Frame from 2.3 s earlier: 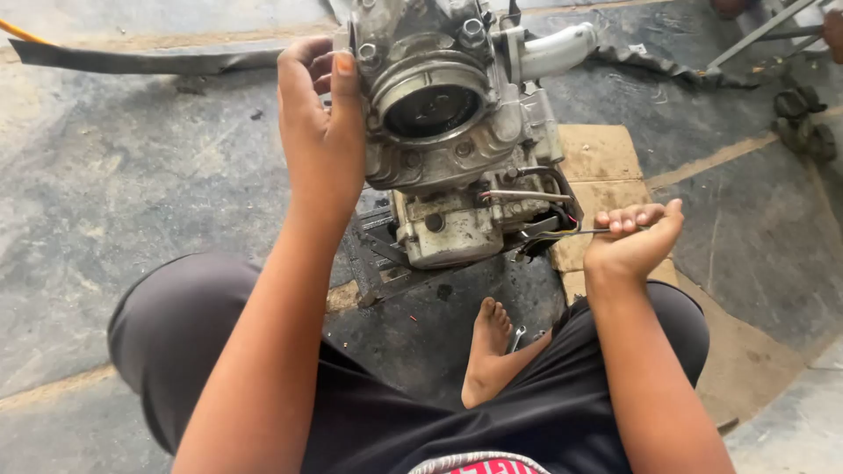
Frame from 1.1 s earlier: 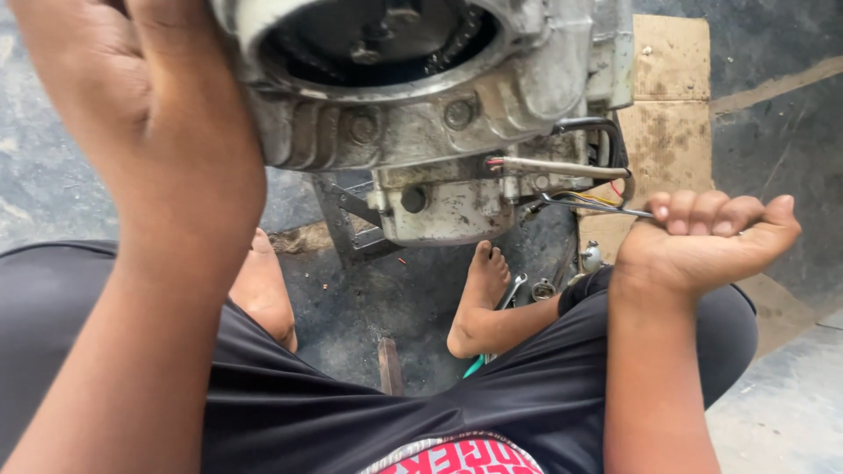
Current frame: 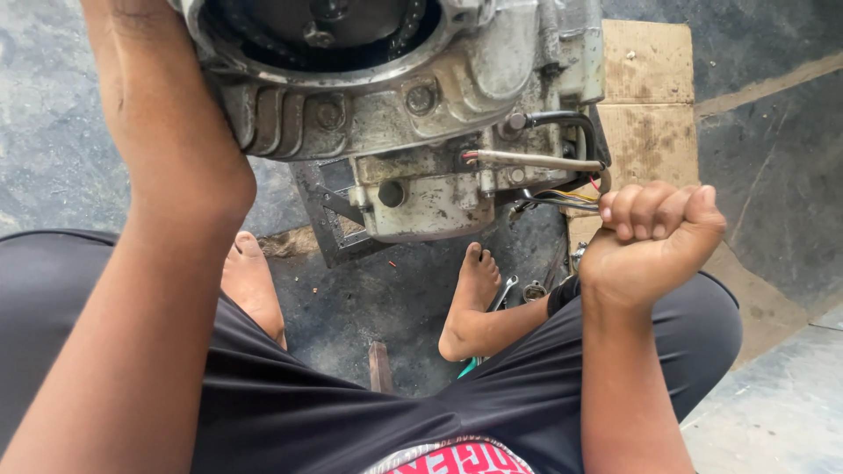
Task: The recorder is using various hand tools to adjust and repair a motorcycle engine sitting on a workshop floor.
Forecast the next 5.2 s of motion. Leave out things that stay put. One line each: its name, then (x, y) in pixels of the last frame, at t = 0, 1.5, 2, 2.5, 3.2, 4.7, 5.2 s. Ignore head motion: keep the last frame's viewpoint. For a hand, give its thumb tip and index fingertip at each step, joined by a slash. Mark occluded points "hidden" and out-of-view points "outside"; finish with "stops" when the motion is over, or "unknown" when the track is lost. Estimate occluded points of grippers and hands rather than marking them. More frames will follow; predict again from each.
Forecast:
long silver ring spanner: (619, 211) (605, 221) (521, 287) (401, 352) (601, 264) (607, 224) (597, 216)
left hand: (137, 34)/outside outside outside outside (433, 275)/(447, 242) unknown
right hand: (719, 193)/(662, 236) (678, 192)/(638, 235) (504, 235)/(510, 258) (404, 327)/(401, 347) (705, 287)/(693, 274) (605, 221)/(607, 213) (597, 207)/(600, 203)

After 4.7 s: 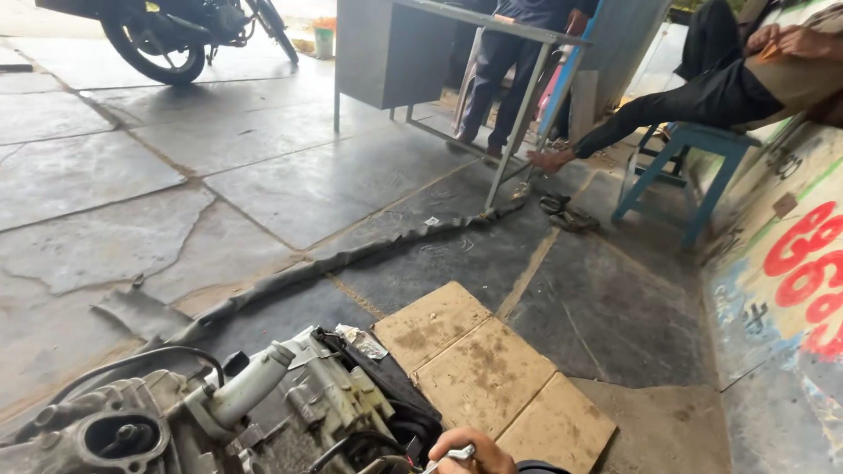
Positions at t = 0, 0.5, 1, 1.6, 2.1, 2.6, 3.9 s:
long silver ring spanner: (448, 459) (444, 454) (417, 466) (398, 472) outside hidden outside
right hand: (445, 458)/(443, 450) (439, 447)/(439, 442) (406, 454)/(391, 447) outside (398, 418)/(407, 452) (395, 412)/(406, 406) outside

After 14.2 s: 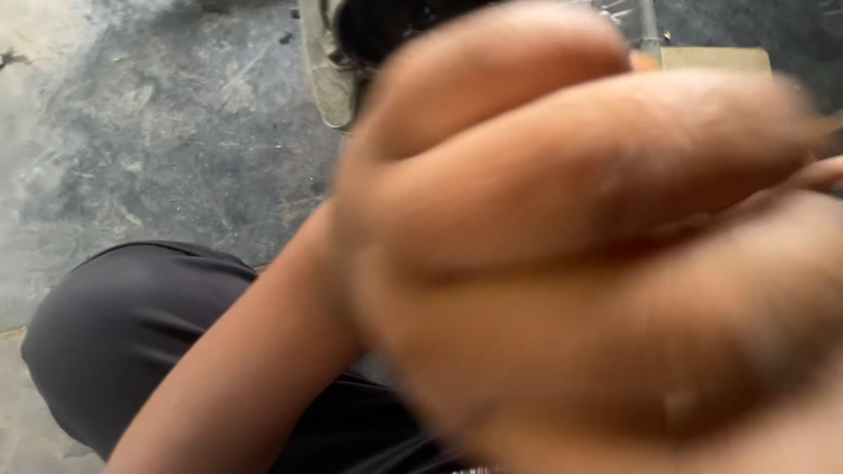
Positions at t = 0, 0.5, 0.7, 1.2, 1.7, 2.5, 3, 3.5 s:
long silver ring spanner: hidden (639, 250) (643, 245) (690, 209) (684, 209) (687, 249) (689, 252) (692, 256)
right hand: (834, 220)/(706, 227) (714, 245)/(630, 256) (698, 240)/(618, 253) outside/(715, 209) (826, 166)/(721, 203) (796, 265)/(804, 293) unknown

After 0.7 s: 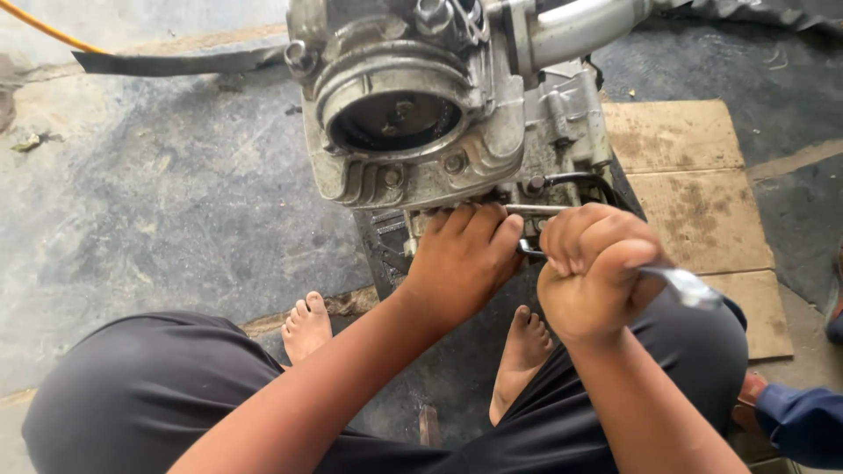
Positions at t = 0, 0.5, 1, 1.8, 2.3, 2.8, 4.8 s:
long silver ring spanner: (606, 263) (653, 232) (652, 233) (662, 269) (663, 272) (665, 276) hidden
right hand: (646, 258)/(588, 271) (776, 198)/(675, 232) (768, 194)/(684, 227) (759, 283)/(769, 310) unknown

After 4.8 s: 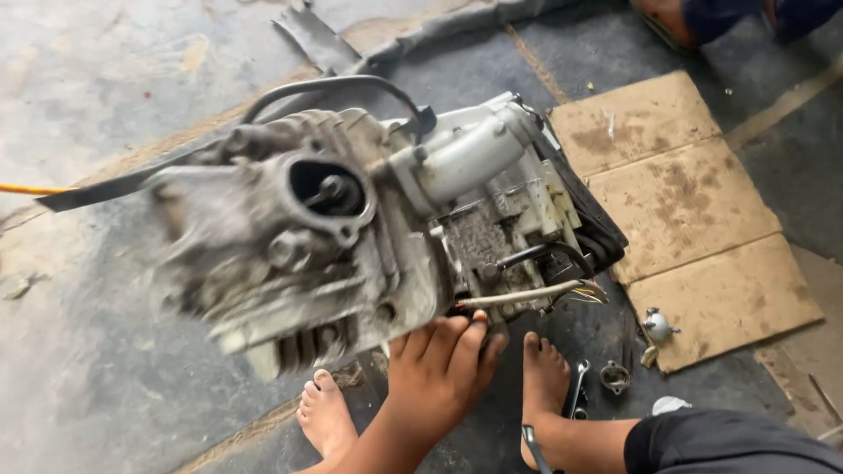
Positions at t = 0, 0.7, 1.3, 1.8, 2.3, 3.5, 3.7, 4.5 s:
long silver ring spanner: hidden hidden outside (631, 334) (600, 358) (592, 333) (580, 326) (541, 320)
left hand: (497, 337)/(479, 318) (448, 395)/(447, 378) outside (374, 405)/(348, 379) (400, 359)/(398, 329) (378, 408)/(356, 386) (379, 411)/(357, 389) (373, 429)/(354, 401)

